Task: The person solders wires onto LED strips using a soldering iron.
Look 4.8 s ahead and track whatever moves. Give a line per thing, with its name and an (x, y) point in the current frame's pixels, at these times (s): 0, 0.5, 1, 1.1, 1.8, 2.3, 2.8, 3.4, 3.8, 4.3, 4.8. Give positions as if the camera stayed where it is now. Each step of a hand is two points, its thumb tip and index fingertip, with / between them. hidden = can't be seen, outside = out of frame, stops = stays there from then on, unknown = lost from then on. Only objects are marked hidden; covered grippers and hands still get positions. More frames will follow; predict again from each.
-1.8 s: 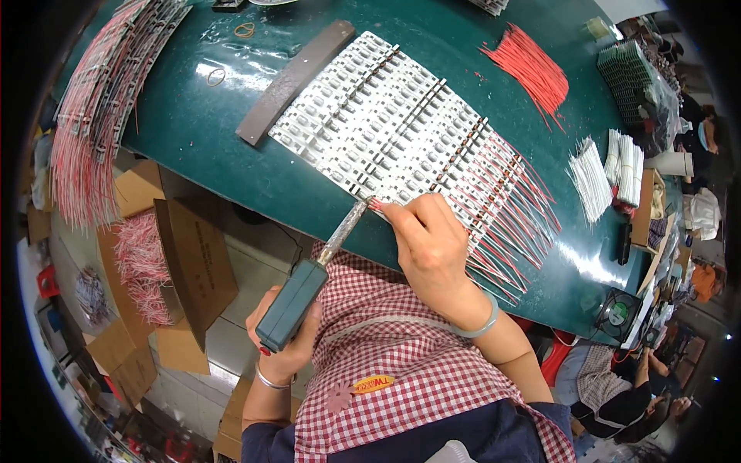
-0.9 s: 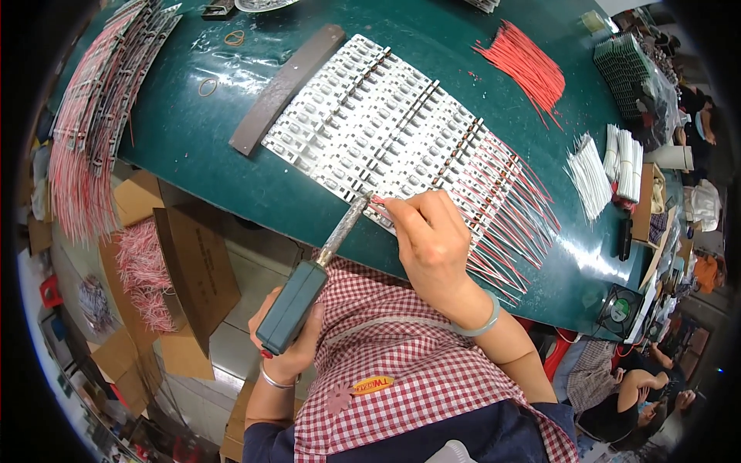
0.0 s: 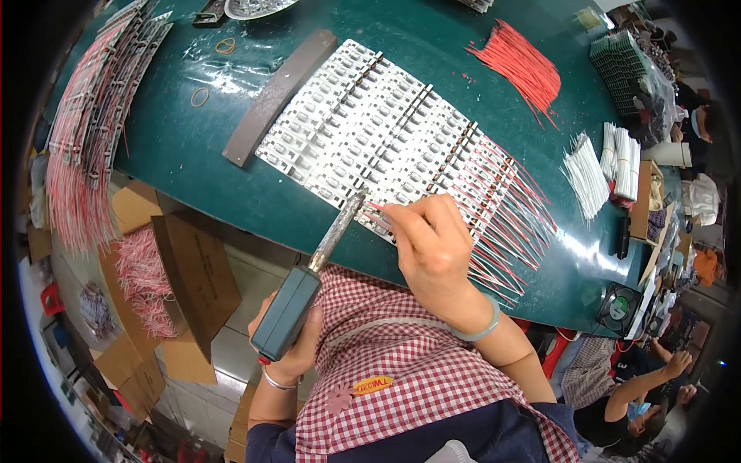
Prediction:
dark green soldering gun: (298, 292) (311, 282) (300, 288) (302, 286) (312, 274) (287, 275) (286, 267) (285, 256) (292, 261) (307, 263) (316, 267)
small bunch of red wires: (379, 208) (383, 197) (382, 197) (381, 196) (391, 187) hidden hidden hidden hidden hidden hidden
bunch of red wires: hidden hidden hidden hidden hidden hidden hidden (554, 94) (536, 99) (448, 188) (446, 191)
left hand: (314, 310)/(302, 296) (320, 307)/(311, 295) (315, 307)/(305, 293) (315, 305)/(305, 290) (323, 301)/(315, 290) (309, 294)/(294, 272) unknown
right hand: (396, 218)/(393, 208) (401, 212)/(395, 200) (399, 212)/(394, 200) (399, 211)/(394, 199) (407, 200)/(403, 188) (427, 190)/(426, 179) (502, 80)/(503, 75) (529, 98)/(520, 92) (499, 119)/(493, 115) (422, 198)/(412, 175) (414, 206)/(407, 178)

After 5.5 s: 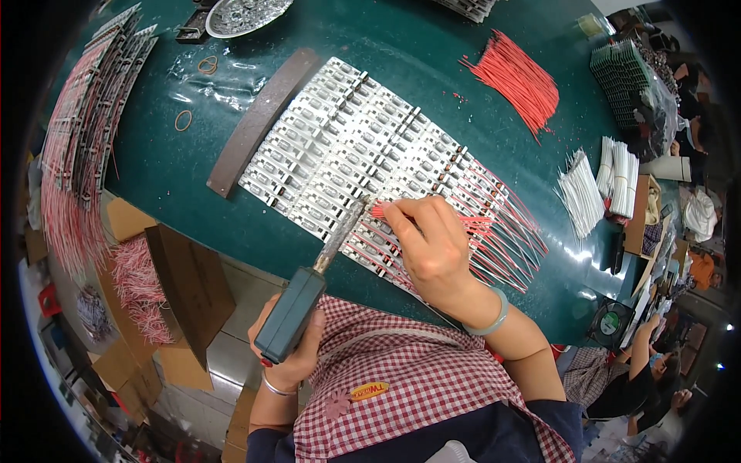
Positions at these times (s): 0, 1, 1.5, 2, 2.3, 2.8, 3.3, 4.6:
dark green soldering gun: (302, 291) (304, 292) (302, 289) (312, 280) (308, 282) (311, 279) (297, 281) (307, 275)
bunch of red wires: hidden (430, 216) (436, 212) (434, 207) (434, 207) (434, 208) (438, 207) (443, 199)
left hand: (315, 316)/(304, 302) (316, 318)/(305, 306) (317, 312)/(305, 296) (321, 308)/(311, 294) (318, 309)/(308, 297) (321, 303)/(311, 290) (317, 307)/(302, 288) (322, 301)/(308, 283)

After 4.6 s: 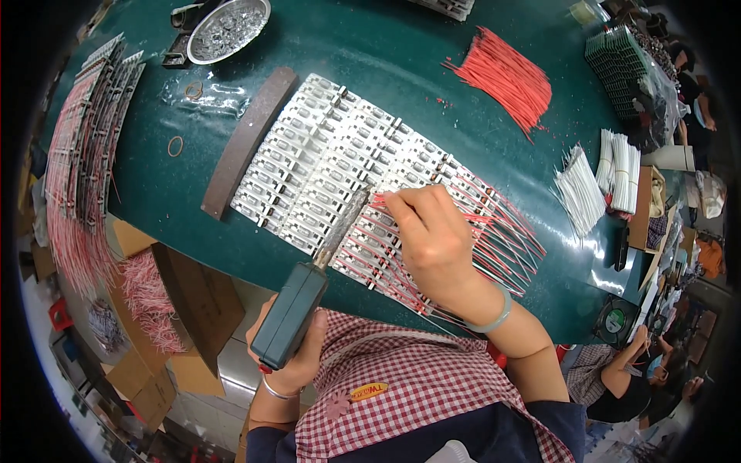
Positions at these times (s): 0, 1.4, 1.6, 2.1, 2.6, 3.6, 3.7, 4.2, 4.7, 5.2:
dark green soldering gun: (302, 288) (311, 269) (317, 263) (323, 257) (312, 259) (320, 248) (319, 247) (333, 232) (334, 231) (325, 228)
bunch of red wires: (431, 208) (437, 195) (437, 192) (439, 191) (441, 190) (443, 184) (443, 183) (449, 176) stops
left hand: (318, 313)/(304, 296) (323, 300)/(309, 282) (328, 295)/(315, 278) (330, 291)/(319, 278) (324, 291)/(311, 273) (331, 281)/(320, 266) (331, 281)/(319, 263) (340, 268)/(331, 252) (340, 265)/(330, 254) (336, 264)/(327, 243)
right hand: (400, 224)/(394, 195) (409, 212)/(404, 181) (409, 209)/(403, 177) (405, 207)/(401, 176) (411, 206)/(406, 173) (410, 199)/(407, 169) (412, 199)/(408, 168) (417, 188)/(413, 158) (413, 186)/(412, 157) (423, 182)/(419, 152)

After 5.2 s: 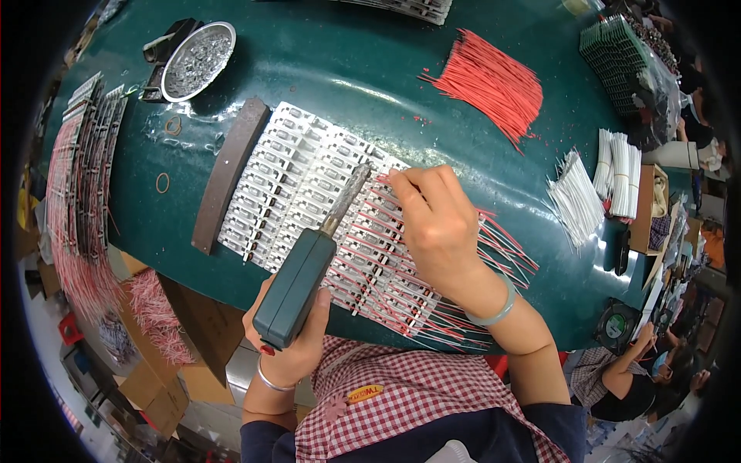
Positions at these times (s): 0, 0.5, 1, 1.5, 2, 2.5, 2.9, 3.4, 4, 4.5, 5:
dark green soldering gun: (308, 259) (325, 246) (313, 254) (320, 242) (329, 233) (303, 235) (83, 380) (193, 255) (259, 234) (240, 237) (237, 241)
bunch of red wires: (435, 193) (440, 191) (441, 189) (446, 185) (444, 180) (446, 180) (450, 181) (492, 114) hidden hidden hidden
left hand: (321, 293)/(310, 274) (330, 283)/(321, 270) (327, 287)/(314, 271) (331, 280)/(319, 260) (336, 272)/(327, 258) (314, 281)/(295, 261) (64, 364)/(54, 331) (229, 284)/(214, 266) (293, 270)/(266, 241) (273, 270)/(257, 250) (268, 272)/(252, 253)
right hand: (405, 205)/(399, 176) (403, 200)/(399, 170) (402, 199)/(398, 171) (414, 190)/(407, 163) (412, 190)/(407, 163) (411, 188)/(406, 164) (420, 185)/(407, 163) (480, 119)/(476, 105) (496, 173)/(495, 164) (555, 200)/(559, 194) (567, 203)/(566, 191)

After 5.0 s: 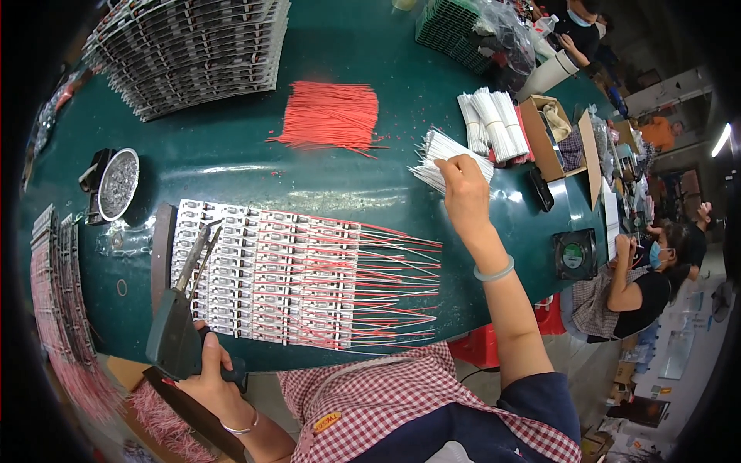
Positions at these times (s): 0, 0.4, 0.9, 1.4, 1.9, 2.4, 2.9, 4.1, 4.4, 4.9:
dark green soldering gun: (175, 315) (165, 320) (172, 331) (224, 303) (234, 292) (227, 302) (229, 308) (229, 321) stops
bunch of white wires: (454, 169) (441, 158) (360, 174) (313, 212) (312, 212) (313, 212) (309, 222) (308, 232) stops
left hand: (203, 333)/(189, 322) (200, 335)/(185, 324) (203, 345)/(178, 326) (243, 332)/(224, 317) (254, 320)/(236, 313) (248, 325)/(237, 322) (247, 330)/(235, 322) (248, 341)/(234, 333) (251, 342)/(238, 333) (254, 346)/(240, 338)
right hand: (447, 176)/(439, 167) (403, 180)/(400, 175) (336, 194)/(328, 188) (289, 239)/(274, 219) (290, 240)/(275, 219) (290, 241)/(276, 219) (292, 246)/(269, 226) (287, 256)/(271, 235) stops

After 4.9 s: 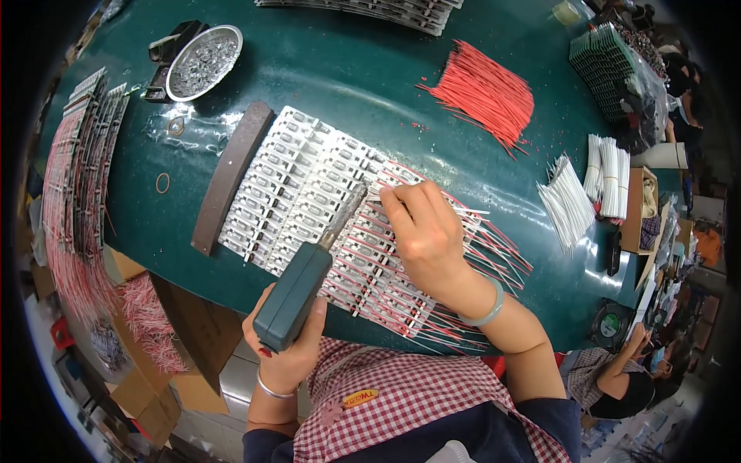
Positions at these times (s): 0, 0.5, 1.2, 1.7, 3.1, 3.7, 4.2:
dark green soldering gun: (306, 270) (299, 280) (298, 285) (297, 291) (305, 287) (223, 268) (222, 274)
bunch of white wires: (433, 205) (428, 214) (425, 214) (422, 221) (416, 220) (399, 231) (396, 238)
left hand: (321, 301)/(307, 288) (312, 309)/(298, 293) (314, 315)/(300, 302) (311, 318)/(294, 301) (318, 315)/(305, 306) (269, 307)/(262, 289) (259, 317)/(250, 295)
right hand: (396, 219)/(390, 192) (392, 228)/(386, 201) (393, 229)/(382, 200) (387, 236)/(380, 209) (384, 236)/(379, 212) (365, 232)/(370, 218) (354, 239)/(358, 229)

